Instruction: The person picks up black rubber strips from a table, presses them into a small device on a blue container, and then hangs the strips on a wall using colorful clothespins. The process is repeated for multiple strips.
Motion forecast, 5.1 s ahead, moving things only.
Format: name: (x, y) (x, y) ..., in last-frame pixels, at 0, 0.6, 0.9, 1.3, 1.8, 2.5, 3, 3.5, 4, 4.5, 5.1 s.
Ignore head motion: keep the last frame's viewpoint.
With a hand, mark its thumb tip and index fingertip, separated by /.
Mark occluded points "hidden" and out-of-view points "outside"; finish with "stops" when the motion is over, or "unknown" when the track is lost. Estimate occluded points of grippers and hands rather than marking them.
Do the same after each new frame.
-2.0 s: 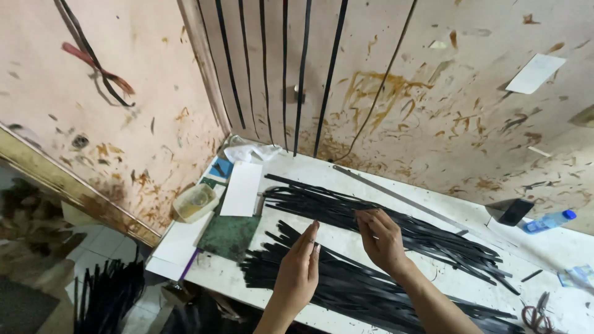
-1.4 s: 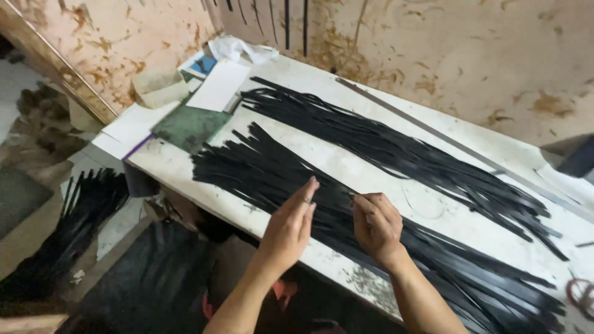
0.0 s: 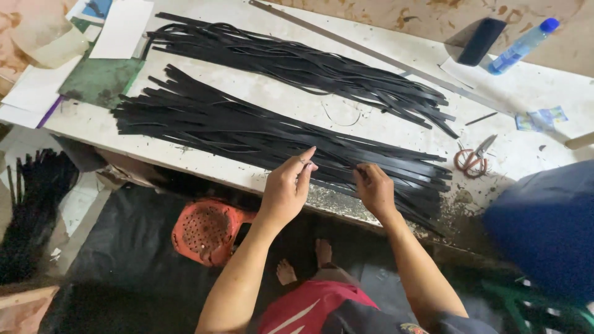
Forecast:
black rubber strip: hidden hidden hidden (354, 138) (441, 141) (488, 160) (491, 163) (506, 169) (507, 178) (497, 156) (483, 145)
left hand: (311, 168)/(315, 147) (378, 135)/(391, 114) (368, 130)/(373, 108) (363, 117)/(368, 95) (449, 131)/(438, 133) (485, 157)/(492, 154) (471, 148)/(477, 146) (477, 156)/(491, 153) (473, 155)/(488, 155) (500, 160)/(502, 151) (471, 135)/(469, 139)
right hand: (356, 172)/(359, 171) (369, 153)/(369, 150) (337, 152)/(338, 147) (350, 145)/(354, 136) (425, 154)/(433, 147) (471, 169)/(487, 165) (501, 184)/(516, 182) (516, 189)/(529, 192) (502, 194)/(512, 199) (473, 181)/(493, 158) (501, 169)/(499, 161)

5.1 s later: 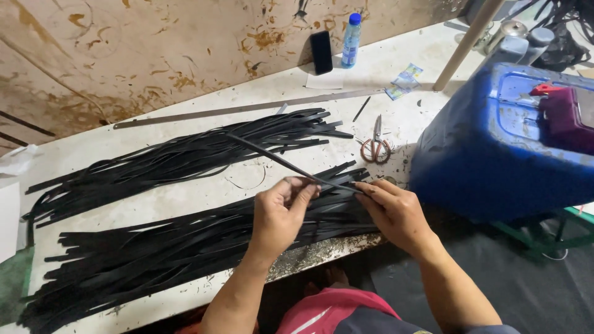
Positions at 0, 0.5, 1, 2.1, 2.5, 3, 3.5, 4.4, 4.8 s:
black rubber strip: (332, 185) (346, 192) (363, 200) (428, 196) (514, 167) (593, 133) outside (591, 103) (593, 105)
left hand: (315, 186)/(316, 188) (304, 189)/(300, 188) (352, 202)/(355, 198) (411, 192)/(422, 189) (469, 152)/(486, 153) (561, 122)/(570, 119) outside (585, 99)/(589, 100) (579, 102)/(584, 104)
right hand: (360, 194)/(354, 188) (388, 199)/(386, 198) (370, 205)/(377, 213) (442, 202)/(439, 212) (553, 185)/(547, 194) outside outside outside outside

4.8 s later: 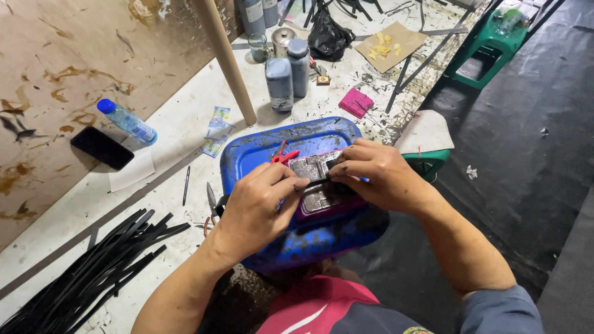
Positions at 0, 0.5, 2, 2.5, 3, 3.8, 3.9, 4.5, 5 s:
black rubber strip: (316, 183) (335, 174) (338, 173) stops
left hand: (301, 189)/(305, 190) (319, 180)/(321, 185) (324, 179)/(325, 184) (324, 180)/(327, 183) (325, 177)/(329, 178) stops
right hand: (330, 177)/(335, 177) (351, 172)/(357, 173) (348, 171)/(354, 173) (344, 170)/(346, 171) (348, 170)/(351, 171) (375, 166)/(378, 167) (368, 166)/(371, 167) (351, 170)/(353, 171) (351, 170)/(353, 171)

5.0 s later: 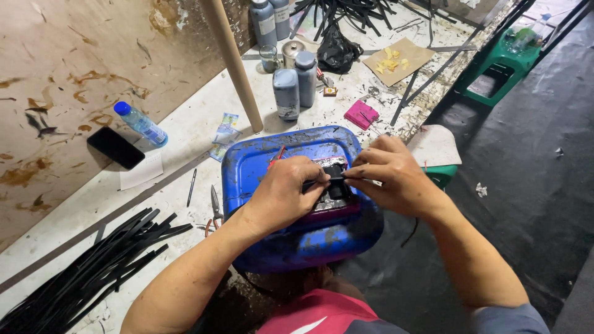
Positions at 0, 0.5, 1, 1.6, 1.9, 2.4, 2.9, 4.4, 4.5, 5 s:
right hand: (345, 178)/(347, 180) (345, 181)/(349, 179) (343, 181)/(347, 181) (345, 180)/(353, 181) (361, 182)/(367, 182) (358, 180)/(365, 182) (358, 180)/(363, 181) (350, 182)/(355, 183) (338, 181)/(344, 183) (339, 180)/(345, 182)

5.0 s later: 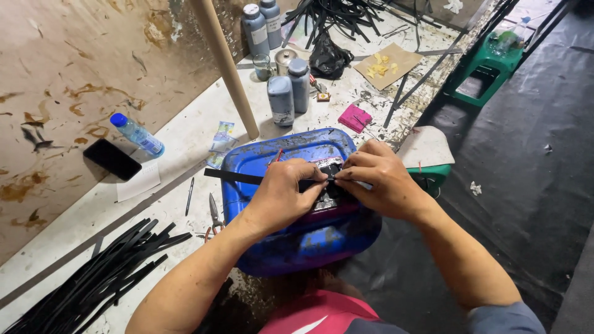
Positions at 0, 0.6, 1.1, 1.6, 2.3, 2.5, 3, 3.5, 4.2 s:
black rubber strip: (334, 180) (341, 180) (345, 179) (344, 180) (334, 179) (343, 180) (344, 180) (359, 179) (388, 178)
left hand: (321, 185)/(326, 182) (322, 185)/(325, 182) (321, 184)/(325, 180) (320, 183)/(324, 180) (323, 185)/(326, 181) (322, 185)/(327, 180) (322, 186)/(335, 186) (340, 178)/(353, 168) (360, 170)/(370, 152)
right hand: (335, 180)/(342, 182) (348, 182)/(354, 183) (355, 181)/(361, 181) (354, 181)/(359, 181) (337, 182)/(342, 183) (353, 180)/(359, 183) (350, 178)/(356, 183) (369, 174)/(374, 178) (399, 176)/(403, 177)

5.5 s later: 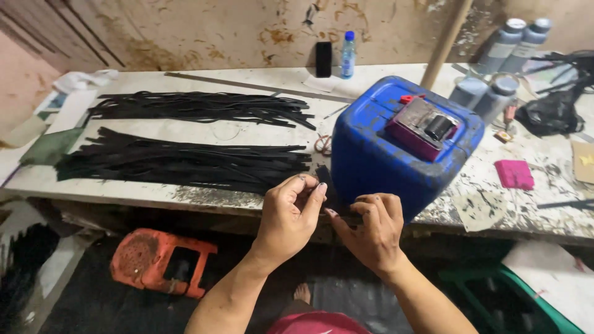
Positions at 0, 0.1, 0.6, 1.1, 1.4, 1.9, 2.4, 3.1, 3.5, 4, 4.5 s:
black rubber strip: (330, 193) (318, 196) (264, 220) (195, 246) (149, 271) (85, 308) (60, 323) (16, 287) outside outside outside
left hand: (320, 184)/(324, 193) (308, 185)/(310, 194) (242, 210)/(244, 216) (147, 249)/(156, 248) (86, 287)/(93, 286) outside outside outside outside outside outside
right hand: (333, 209)/(352, 208) (319, 212)/(338, 211) (267, 225)/(283, 224) (229, 254)/(231, 249) (196, 272)/(201, 268) (172, 282)/(181, 284) (170, 273)/(178, 274) (67, 211)/(75, 214) (6, 195)/(10, 197) outside outside

